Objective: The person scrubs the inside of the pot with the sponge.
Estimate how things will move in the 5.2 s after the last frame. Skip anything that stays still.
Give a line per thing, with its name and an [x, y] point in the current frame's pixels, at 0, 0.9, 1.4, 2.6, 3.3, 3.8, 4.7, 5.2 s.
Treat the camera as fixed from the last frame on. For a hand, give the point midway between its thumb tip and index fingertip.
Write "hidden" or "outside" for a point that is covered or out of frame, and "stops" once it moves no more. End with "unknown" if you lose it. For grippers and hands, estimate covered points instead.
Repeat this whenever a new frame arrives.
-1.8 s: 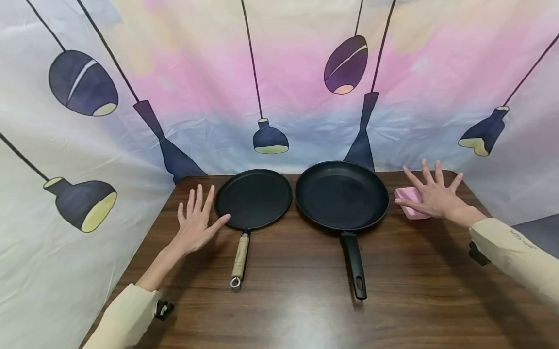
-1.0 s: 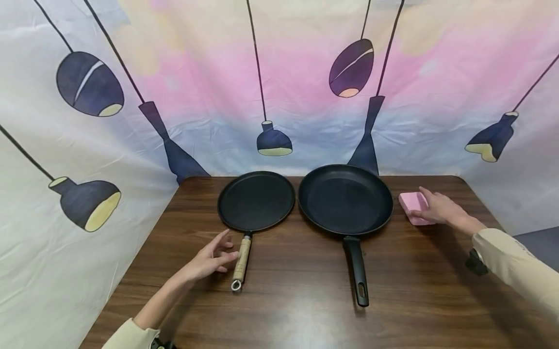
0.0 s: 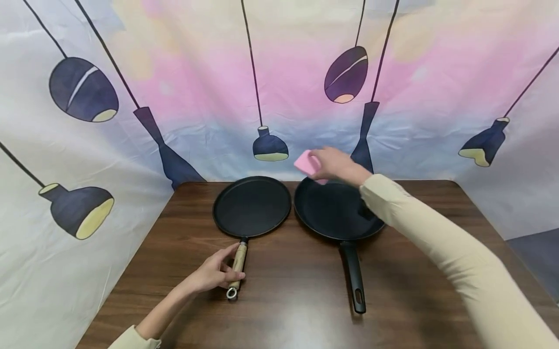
pink sponge: [311, 167] [266, 207] [256, 215] [229, 205] [253, 186] [263, 193] [259, 212] [250, 220]
right hand: [304, 166] [258, 209] [248, 218] [220, 206] [244, 190] [257, 198] [253, 217] [245, 225]

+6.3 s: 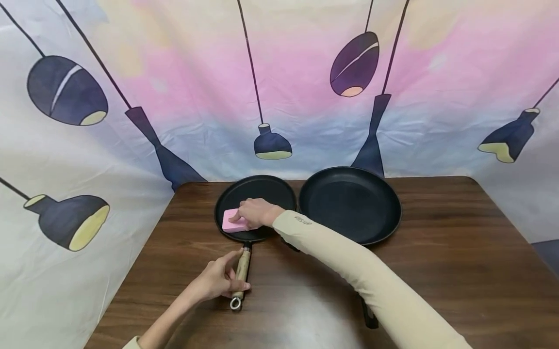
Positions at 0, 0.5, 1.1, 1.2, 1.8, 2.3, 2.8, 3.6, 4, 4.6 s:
pink sponge: [237, 220] [240, 194] [272, 204] [271, 208] [248, 226] [232, 216] [244, 192] [271, 205] [254, 227] [268, 190]
right hand: [232, 223] [233, 197] [265, 208] [264, 212] [243, 231] [225, 220] [235, 195] [263, 209] [249, 226] [261, 193]

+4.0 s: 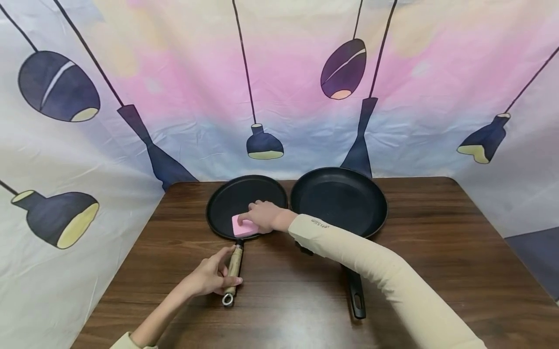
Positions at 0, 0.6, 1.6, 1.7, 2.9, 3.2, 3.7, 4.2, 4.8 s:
pink sponge: [246, 225] [260, 189] [259, 186] [259, 186] [248, 188] [228, 216] [240, 189] [224, 212] [250, 222]
right hand: [241, 225] [253, 192] unknown

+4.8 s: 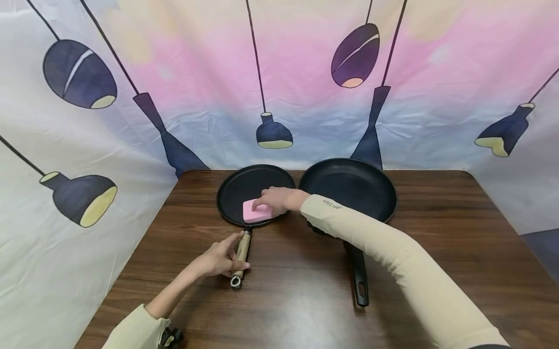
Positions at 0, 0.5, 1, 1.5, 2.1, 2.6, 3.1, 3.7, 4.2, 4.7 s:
pink sponge: [258, 210] [317, 168] [334, 190] [336, 173] [386, 192] [372, 218] [317, 196] [331, 172] [370, 173] [386, 203]
left hand: [238, 250] [253, 232] [309, 247] [358, 263] [363, 266] [362, 267] [361, 269] stops
right hand: [254, 213] [312, 169] [328, 193] [328, 177] [380, 194] [362, 220] [309, 196] [324, 176] [365, 173] [387, 204]

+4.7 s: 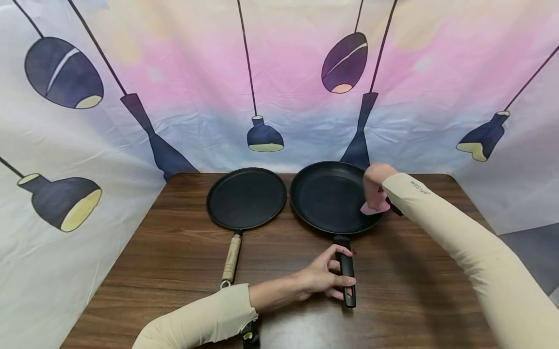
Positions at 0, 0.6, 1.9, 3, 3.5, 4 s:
pink sponge: [375, 206] [358, 223] [317, 209] [335, 185] [331, 215] [321, 204]
right hand: [376, 206] [344, 225] [309, 212] [330, 186] [326, 217] [316, 207]

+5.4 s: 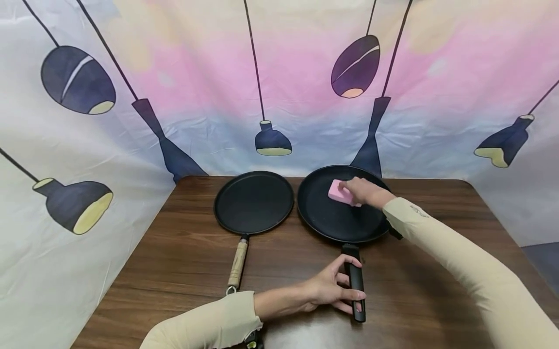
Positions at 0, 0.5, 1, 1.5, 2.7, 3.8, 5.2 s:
pink sponge: [344, 193] [351, 196] [341, 226] [325, 203] hidden [352, 190] [337, 187]
right hand: [339, 198] [345, 202] [338, 229] [321, 207] unknown

